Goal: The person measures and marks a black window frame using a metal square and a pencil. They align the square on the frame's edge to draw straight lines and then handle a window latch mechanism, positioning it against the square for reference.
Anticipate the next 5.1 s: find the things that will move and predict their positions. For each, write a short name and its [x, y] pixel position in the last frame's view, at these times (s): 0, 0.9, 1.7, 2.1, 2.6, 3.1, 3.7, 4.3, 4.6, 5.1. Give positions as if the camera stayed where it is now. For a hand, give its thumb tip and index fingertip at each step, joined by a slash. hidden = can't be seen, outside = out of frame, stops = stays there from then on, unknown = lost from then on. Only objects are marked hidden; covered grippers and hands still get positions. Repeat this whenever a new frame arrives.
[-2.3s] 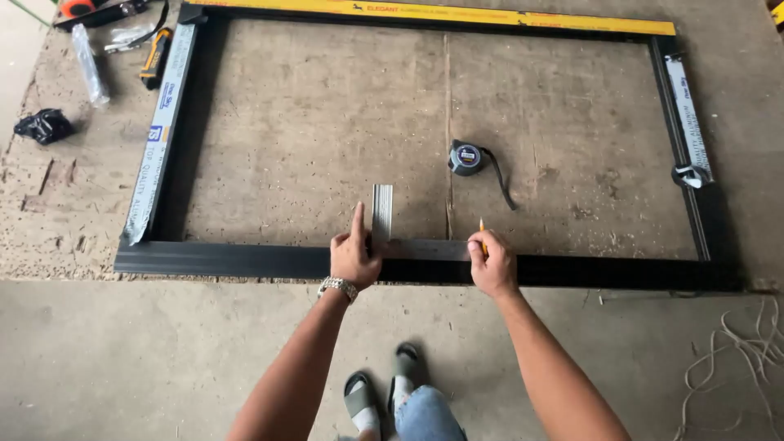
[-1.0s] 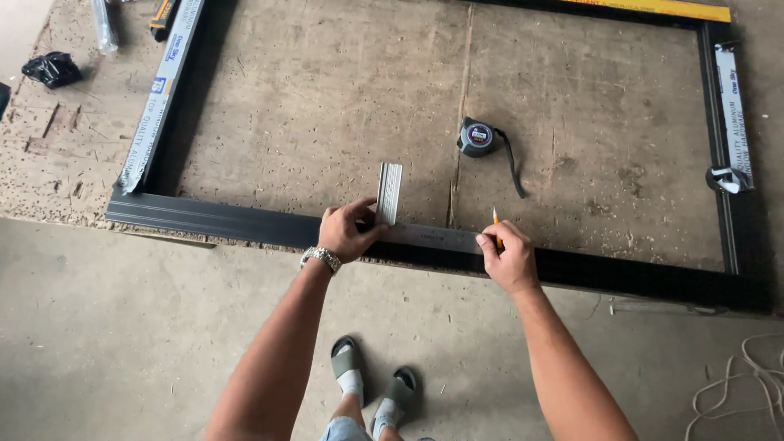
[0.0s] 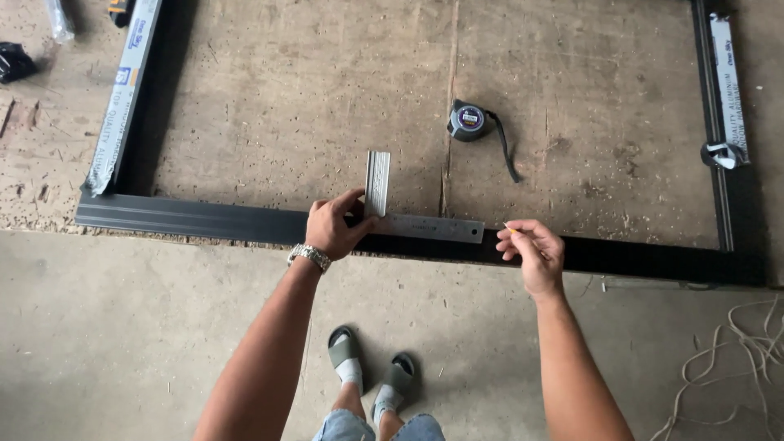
yellow pencil: [519, 236] [509, 238] [509, 239] [509, 237] [513, 245] [509, 249] [508, 250] [446, 248] [422, 245] [401, 245]
right hand: [514, 232]/[509, 225] [483, 236]/[486, 227] [483, 236]/[486, 226] [484, 237]/[491, 222] [499, 239]/[505, 238] [493, 246]/[497, 248] [492, 246]/[496, 249] [433, 245]/[439, 243] [411, 241]/[412, 239] [389, 242]/[389, 239]

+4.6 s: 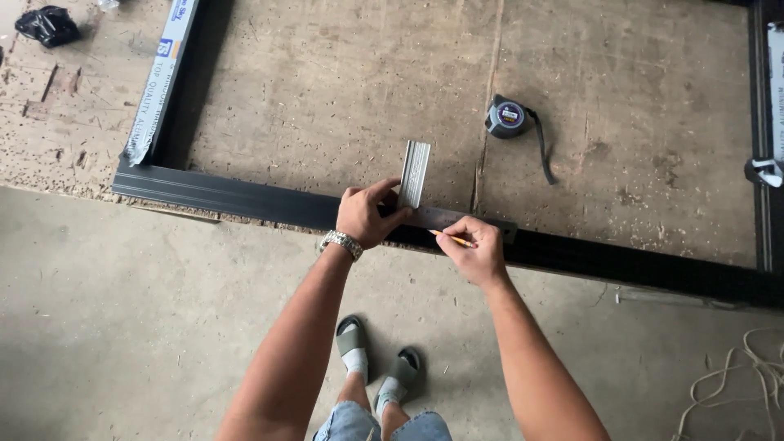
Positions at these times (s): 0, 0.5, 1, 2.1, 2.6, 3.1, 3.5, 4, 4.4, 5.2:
metal try square: [431, 216] [427, 216] [427, 215] [435, 217] [434, 215] [436, 214] [437, 214] [425, 211] [386, 204] [385, 205]
yellow pencil: [454, 239] [433, 237] [433, 235] [576, 229] [575, 227] [577, 228] [576, 228] [531, 230] [489, 217] [490, 217]
left hand: [410, 214]/[402, 181] [408, 213]/[401, 180] [409, 213]/[401, 180] [410, 213]/[403, 182] [411, 210]/[403, 179] [411, 211]/[404, 181] [411, 211]/[404, 180] [405, 205]/[396, 178] [361, 200]/[355, 168] [362, 201]/[355, 164]
right hand: [443, 234]/[445, 233] [422, 234]/[422, 230] [421, 231]/[421, 230] [563, 214]/[570, 235] [562, 213]/[570, 233] [563, 216]/[571, 232] [561, 221]/[566, 230] [504, 233]/[511, 227] [466, 223]/[471, 219] [467, 222]/[472, 220]

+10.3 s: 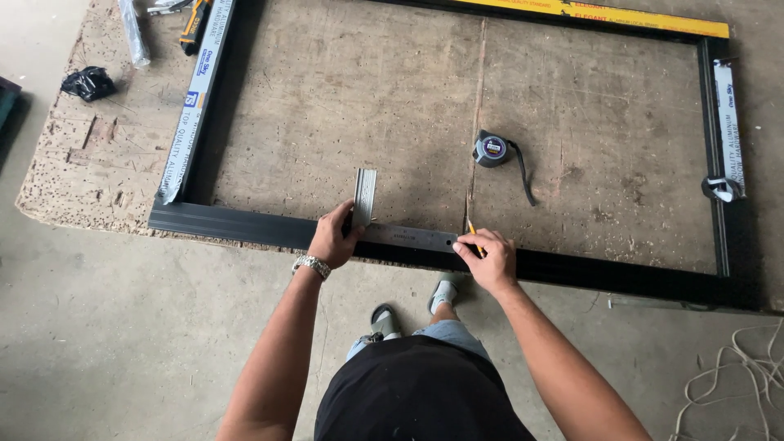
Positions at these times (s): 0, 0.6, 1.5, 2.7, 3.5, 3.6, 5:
metal try square: [385, 233] [384, 233] [398, 214] [404, 248] [398, 236] stops
yellow pencil: [475, 239] [475, 238] [552, 241] [530, 238] [445, 260] [431, 270] [411, 267]
left hand: [362, 228]/[356, 201] [362, 228]/[356, 200] [381, 225]/[366, 194] [413, 300]/[410, 241] [384, 283]/[398, 244] stops
right hand: [456, 245]/[459, 242] [456, 244]/[459, 242] [531, 242]/[538, 233] [515, 246]/[513, 240] [444, 267]/[444, 253] [426, 271]/[427, 269] [410, 264]/[413, 273]

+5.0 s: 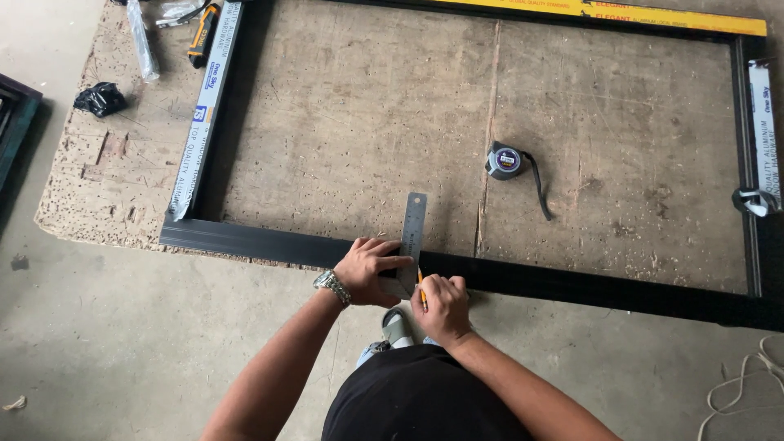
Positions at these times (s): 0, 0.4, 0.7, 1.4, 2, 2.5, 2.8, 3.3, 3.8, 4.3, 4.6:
metal try square: [410, 251] [411, 251] [411, 251] [410, 250] [438, 256] [510, 267] [511, 267] [509, 266] [511, 263] [512, 269] [423, 257]
yellow pencil: [421, 289] [423, 290] [422, 286] [422, 271] [576, 308] [541, 307] [535, 307] [526, 306] [524, 281] [584, 340] [604, 317]
left hand: [394, 301]/[412, 260] [395, 302]/[411, 260] [395, 302]/[411, 261] [395, 302]/[411, 261] [424, 307]/[439, 264] [497, 317]/[510, 275] [497, 318]/[511, 275] [496, 317]/[510, 275] [496, 316]/[511, 276] [498, 325]/[514, 277] [428, 260]/[420, 215]
right hand: [420, 286]/[424, 296] [419, 287]/[422, 295] [421, 284]/[422, 293] [419, 268]/[421, 273] [573, 306]/[575, 303] [532, 303]/[538, 304] [527, 303]/[533, 308] [521, 302]/[527, 308] [521, 277]/[524, 285] [570, 327]/[567, 328] [589, 312]/[588, 305]

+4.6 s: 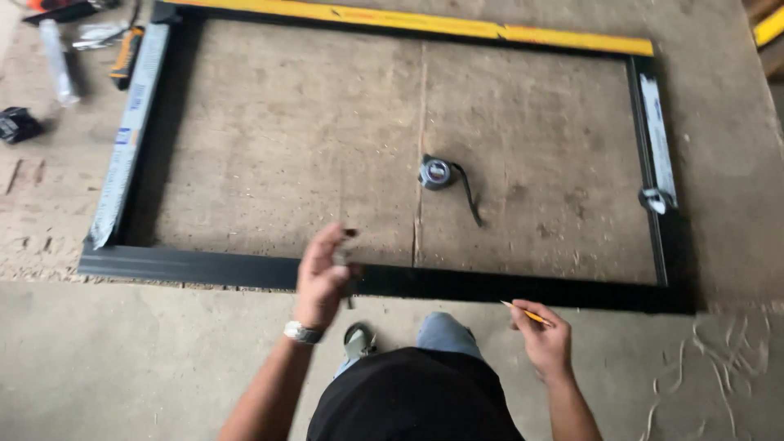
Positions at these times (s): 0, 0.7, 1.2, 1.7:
metal try square: [344, 269] [419, 403] outside outside
yellow pencil: [528, 314] [419, 233] [366, 232] [370, 233]
left hand: [349, 272]/[341, 229] [399, 407]/[388, 406] outside [433, 439]/outside
right hand: [515, 310]/[515, 304] [411, 238]/[413, 240] [360, 240]/[361, 240] [362, 240]/[363, 242]

